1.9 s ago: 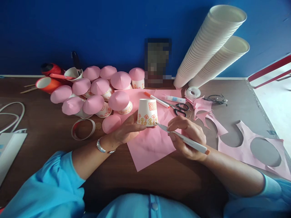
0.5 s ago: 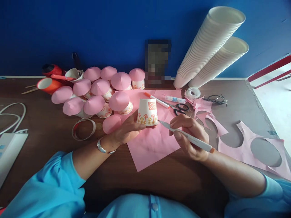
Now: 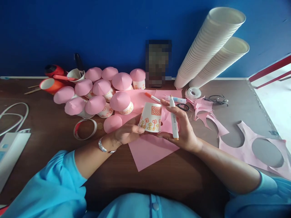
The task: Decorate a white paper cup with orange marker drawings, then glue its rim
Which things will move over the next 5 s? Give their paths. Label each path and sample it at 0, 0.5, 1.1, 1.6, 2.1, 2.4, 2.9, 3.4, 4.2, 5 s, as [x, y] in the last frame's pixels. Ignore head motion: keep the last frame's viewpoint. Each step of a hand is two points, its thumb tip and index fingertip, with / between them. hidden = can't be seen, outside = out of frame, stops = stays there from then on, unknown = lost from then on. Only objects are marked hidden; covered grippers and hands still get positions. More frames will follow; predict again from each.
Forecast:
white paper cup with orange drawings: [151, 117] [152, 115] [149, 112] [149, 113] [148, 113] [148, 113] stops
white marker with orange-brown end: [174, 119] [174, 119] [180, 142] [177, 142] [169, 83] [163, 76] [169, 76] [182, 99] [167, 71] [186, 133]
left hand: [144, 131]/[157, 119] [152, 129]/[156, 111] [152, 126]/[152, 112] [153, 126]/[152, 112] [151, 125]/[154, 110] [150, 126]/[154, 109] [150, 126]/[155, 107] [151, 122]/[154, 107] [149, 124]/[152, 108] [152, 125]/[154, 110]
right hand: [156, 134]/[165, 110] [159, 131]/[165, 108] [167, 138]/[164, 136] [166, 136]/[163, 134] [168, 91]/[159, 89] [166, 84]/[156, 83] [168, 84]/[156, 81] [172, 103]/[162, 96] [167, 79]/[156, 74] [178, 133]/[167, 126]

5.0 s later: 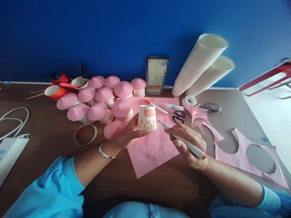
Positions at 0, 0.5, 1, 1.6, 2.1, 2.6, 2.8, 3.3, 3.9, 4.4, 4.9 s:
white marker with orange-brown end: [183, 140] [177, 147] [176, 148] [175, 148] [178, 146] [177, 145] [177, 145] [176, 144] [175, 146] [175, 146] [178, 144]
right hand: [176, 140]/[165, 133] [168, 144]/[164, 142] [167, 143]/[163, 142] [167, 144]/[163, 144] [170, 142]/[165, 141] [170, 143]/[165, 142] [170, 143]/[166, 142] [169, 142]/[165, 141] [166, 142]/[163, 141] [167, 142]/[163, 141] [170, 141]/[166, 140]

